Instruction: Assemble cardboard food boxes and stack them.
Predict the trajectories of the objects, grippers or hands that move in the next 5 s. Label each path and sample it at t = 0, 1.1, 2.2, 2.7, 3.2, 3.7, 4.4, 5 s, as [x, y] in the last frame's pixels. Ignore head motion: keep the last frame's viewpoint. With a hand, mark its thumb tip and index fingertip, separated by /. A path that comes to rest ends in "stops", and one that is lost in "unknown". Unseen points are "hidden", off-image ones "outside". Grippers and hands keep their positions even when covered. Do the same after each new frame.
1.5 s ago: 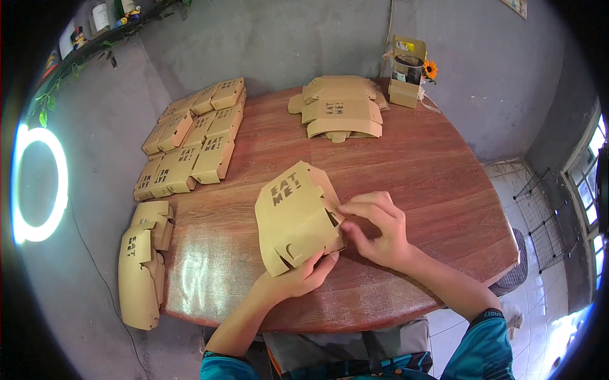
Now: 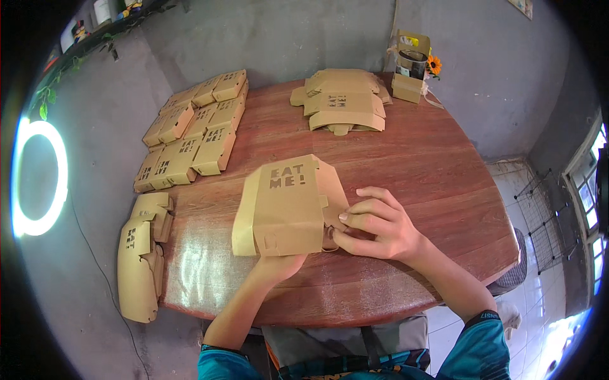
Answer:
brown cardboard food box printed EAT ME!: [290, 207] [279, 193] [309, 184] [309, 185] [301, 187] [304, 188] [298, 196] [295, 200]
left hand: [310, 234]/[312, 222] [321, 219]/[318, 211] [333, 247]/[336, 227] [313, 237]/[319, 217] [314, 222]/[311, 216] [323, 224]/[319, 221] [324, 232]/[321, 227] [326, 225]/[328, 217]
right hand: [346, 231]/[341, 236] [342, 230]/[335, 219] [321, 252]/[335, 240] [333, 237]/[337, 221] [345, 214]/[348, 208] [337, 219]/[348, 216] [335, 227]/[343, 224] [338, 221]/[346, 213]

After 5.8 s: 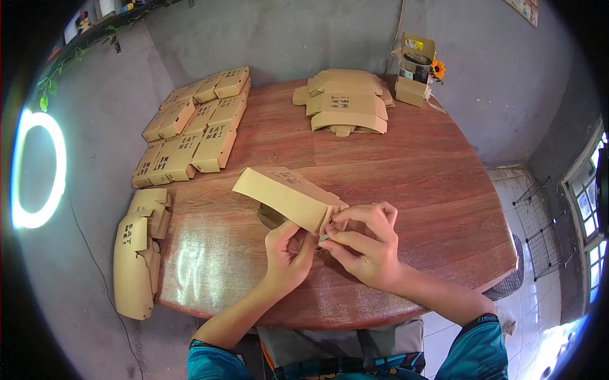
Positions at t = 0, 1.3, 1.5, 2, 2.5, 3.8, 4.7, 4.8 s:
brown cardboard food box printed EAT ME!: [293, 200] [276, 194] [308, 183] [320, 176] [300, 188] [296, 192] stops
left hand: [316, 229]/[322, 218] [315, 239]/[331, 226] [328, 247]/[339, 237] [314, 239]/[327, 231] [334, 241]/[329, 212] [324, 232]/[321, 228] [320, 234]/[319, 236] [321, 235]/[320, 236]
right hand: [327, 247]/[331, 238] [356, 222]/[359, 200] [354, 231]/[371, 183] [372, 185]/[372, 178] [351, 203]/[352, 201] [330, 229]/[334, 233] [332, 232]/[344, 236] [334, 232]/[345, 236]

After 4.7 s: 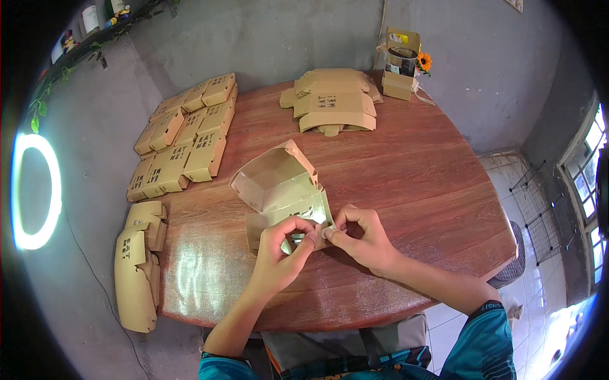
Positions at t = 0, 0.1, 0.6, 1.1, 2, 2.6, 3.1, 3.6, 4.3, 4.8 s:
brown cardboard food box printed EAT ME!: [283, 195] [284, 195] [284, 192] [279, 194] [277, 193] [281, 199] [305, 193] [326, 198] [317, 199] [317, 204]
left hand: [313, 237]/[312, 238] [314, 237]/[313, 239] [316, 235]/[315, 234] [289, 231]/[286, 237] [305, 229]/[310, 221] [321, 236]/[315, 222] [280, 221]/[261, 187] [301, 221]/[279, 194] [300, 224]/[275, 181] [296, 226]/[279, 197]
right hand: [325, 233]/[337, 237] [327, 234]/[339, 236] [323, 234]/[331, 236] [305, 240]/[314, 236] [319, 251]/[318, 236] [335, 241]/[330, 216] [334, 227]/[350, 207] [340, 213]/[361, 180] [337, 217]/[353, 172] [340, 220]/[350, 182]

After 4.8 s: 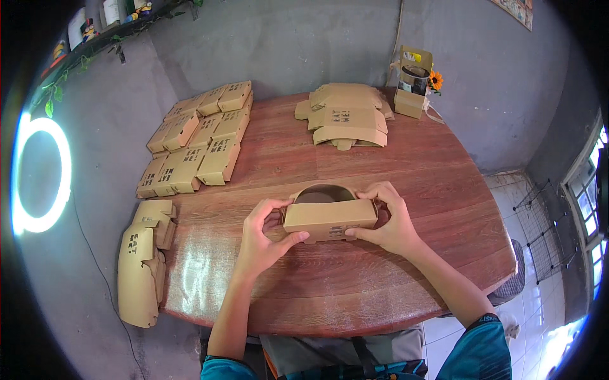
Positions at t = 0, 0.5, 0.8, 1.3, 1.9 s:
left hand: [307, 234]/[293, 205] [304, 237]/[289, 209] [295, 228]/[281, 194] [301, 236]/[290, 207] [318, 253]/[296, 189]
right hand: [349, 231]/[361, 196] [349, 238]/[362, 204] [350, 232]/[359, 194] [348, 235]/[352, 203] [359, 204]/[364, 185]

